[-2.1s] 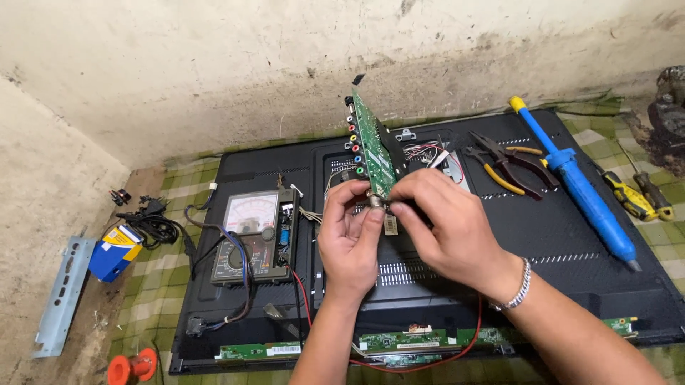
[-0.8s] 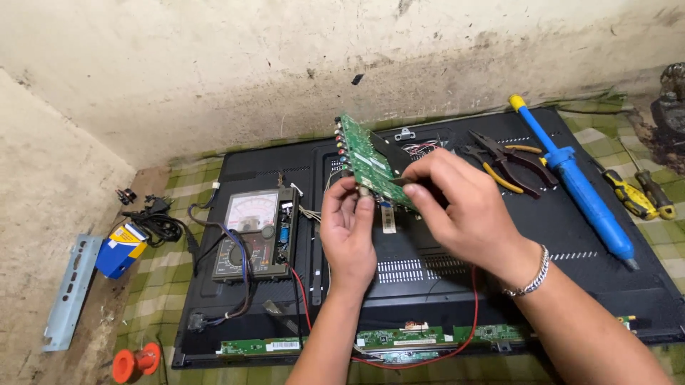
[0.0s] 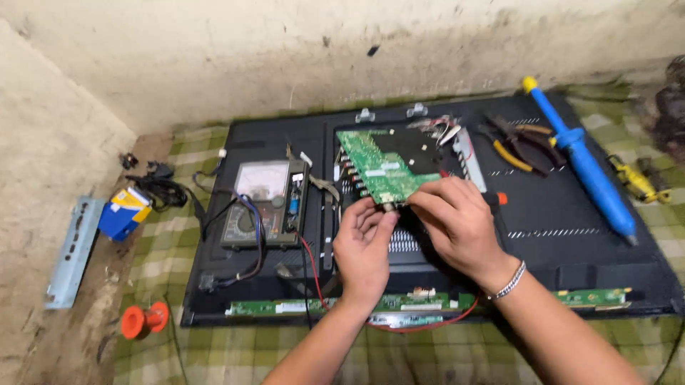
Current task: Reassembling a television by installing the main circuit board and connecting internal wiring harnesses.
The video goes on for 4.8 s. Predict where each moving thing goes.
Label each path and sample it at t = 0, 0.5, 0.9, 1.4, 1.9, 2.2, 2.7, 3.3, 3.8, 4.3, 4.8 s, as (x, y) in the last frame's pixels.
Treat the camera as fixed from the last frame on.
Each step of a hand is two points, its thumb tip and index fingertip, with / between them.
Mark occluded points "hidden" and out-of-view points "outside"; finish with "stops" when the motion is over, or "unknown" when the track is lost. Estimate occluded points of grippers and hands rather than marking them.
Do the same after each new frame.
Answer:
green main circuit board: (392, 164) (400, 162) (407, 160) (410, 161) (411, 163) (416, 161) (419, 164) (419, 163) (415, 165) (410, 167) (403, 170)
black screwdriver with orange cap: (490, 199) (494, 198) (507, 195) (509, 195) (507, 202) (523, 201) (525, 203) (526, 197) (529, 202) (518, 211) (517, 230)
left hand: (395, 215)/(376, 199) (403, 222)/(385, 203) (409, 224)/(396, 204) (412, 226)/(401, 205) (413, 228)/(403, 206) (416, 229)/(407, 206) (421, 229)/(412, 208) (423, 230)/(413, 209) (423, 231)/(412, 210) (419, 231)/(405, 210) (400, 222)/(384, 207)
right hand: (413, 200)/(407, 198) (417, 203)/(411, 205) (420, 211)/(412, 210) (425, 209)/(420, 211) (426, 213)/(422, 214) (430, 220)/(425, 223) (432, 213)/(430, 217) (434, 215)/(430, 215) (429, 217)/(428, 216) (430, 218)/(427, 219) (424, 214)/(422, 210)

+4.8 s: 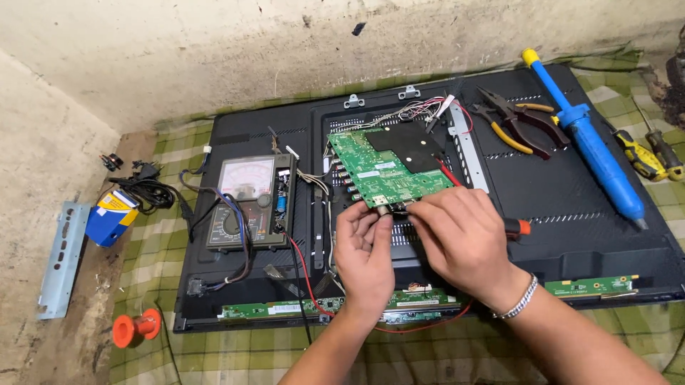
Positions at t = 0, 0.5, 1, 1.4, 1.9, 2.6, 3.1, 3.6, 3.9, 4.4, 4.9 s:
green main circuit board: (390, 163) (390, 164) (390, 166) (398, 168) (401, 169) (403, 167) stops
black screwdriver with orange cap: (511, 226) (507, 219) (504, 215) (513, 228) (508, 217) (504, 212) stops
left hand: (388, 219)/(371, 202) (398, 225)/(376, 207) (396, 224)/(374, 208) (398, 226)/(376, 208) (401, 227)/(383, 206) (401, 226)/(382, 205) (402, 227)/(385, 206) (406, 229)/(387, 207) stops

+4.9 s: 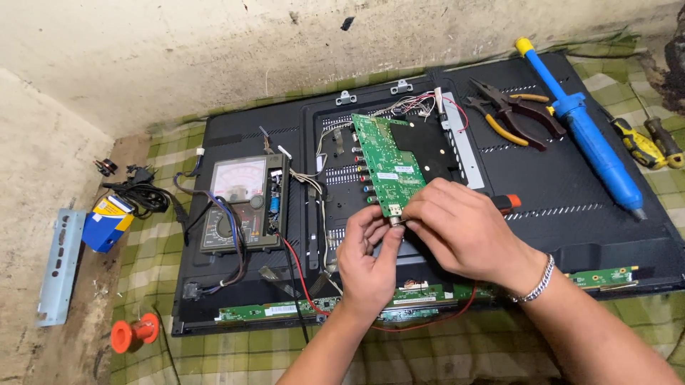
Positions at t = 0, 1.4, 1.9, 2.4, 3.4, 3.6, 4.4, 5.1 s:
black screwdriver with orange cap: (501, 202) (501, 207) (502, 205) (501, 205) (500, 201) (497, 200) (526, 199) (524, 200)
left hand: (402, 228)/(384, 206) (404, 228)/(385, 204) (406, 231)/(387, 207) (404, 231)/(388, 207) (404, 231)/(387, 207) (400, 228)/(384, 205) (411, 236)/(393, 213) (414, 237)/(396, 220)
right hand: (410, 216)/(402, 215) (407, 212)/(401, 210) (408, 214)/(405, 214) (407, 221)/(404, 222) (407, 222)/(404, 223) (406, 218)/(402, 217) (429, 207)/(422, 207) (415, 231)/(415, 235)

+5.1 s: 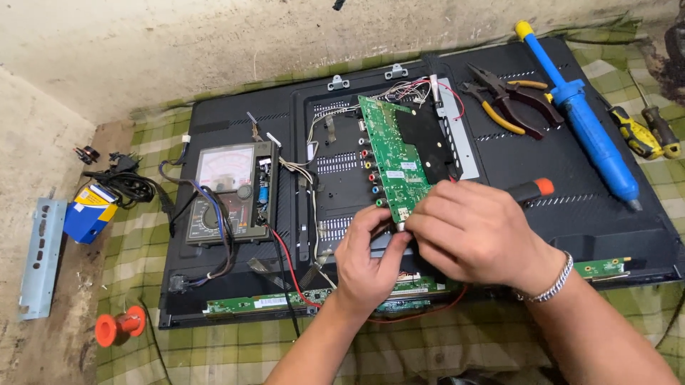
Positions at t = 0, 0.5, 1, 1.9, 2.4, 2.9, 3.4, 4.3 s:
black screwdriver with orange cap: (523, 191) (527, 198) (523, 198) (522, 201) (527, 216) (524, 222) (521, 224) (516, 214)
left hand: (409, 229)/(390, 212) (414, 228)/(393, 211) (412, 229)/(392, 210) (407, 228)/(385, 205) (402, 222)/(384, 201) (403, 225)/(382, 203) (401, 223)/(380, 203) (397, 220)/(377, 199)
right hand: (409, 224)/(410, 228) (414, 213)/(412, 218) (415, 212)/(412, 215) (418, 213)/(411, 216) (423, 198)/(413, 198) (416, 203)/(407, 206) stops

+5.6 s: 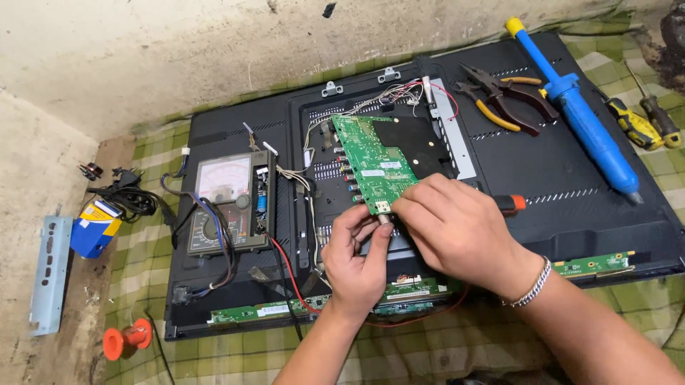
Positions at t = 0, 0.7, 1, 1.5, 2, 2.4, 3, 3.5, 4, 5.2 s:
black screwdriver with orange cap: (503, 203) (503, 202) (499, 202) (501, 219) (500, 216) (501, 213) (511, 204) (512, 202) (515, 208) (510, 206)
right hand: (401, 211)/(393, 206) (400, 213)/(391, 206) (396, 216)/(386, 214) (394, 211)/(390, 208) (395, 209)/(389, 208) (399, 209)/(389, 206) (401, 223)/(392, 221) (403, 221)/(396, 218) (403, 218)/(395, 214) (405, 225)/(396, 211)

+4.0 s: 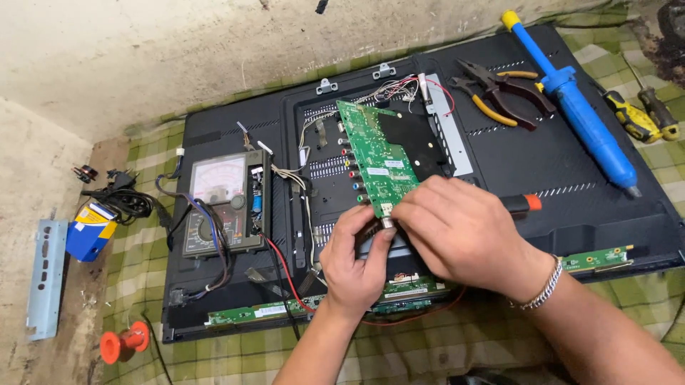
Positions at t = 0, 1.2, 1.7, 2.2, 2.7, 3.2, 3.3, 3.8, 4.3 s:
black screwdriver with orange cap: (514, 204) (508, 202) (502, 202) (494, 207) (497, 207) (496, 207) (494, 208) (441, 181) (415, 197)
left hand: (392, 226)/(375, 209) (392, 229)/(378, 209) (391, 230)/(379, 208) (391, 230)/(376, 208) (389, 230)/(374, 207) (391, 227)/(376, 207) (389, 228)/(372, 209) (360, 213)/(346, 195) (348, 207)/(335, 202)
right hand: (400, 215)/(392, 211) (402, 222)/(392, 208) (401, 226)/(394, 219) (402, 221)/(395, 214) (400, 220)/(393, 212) (397, 216)/(388, 218) (395, 214)/(386, 217) (439, 181)/(435, 177) (414, 199)/(405, 194)

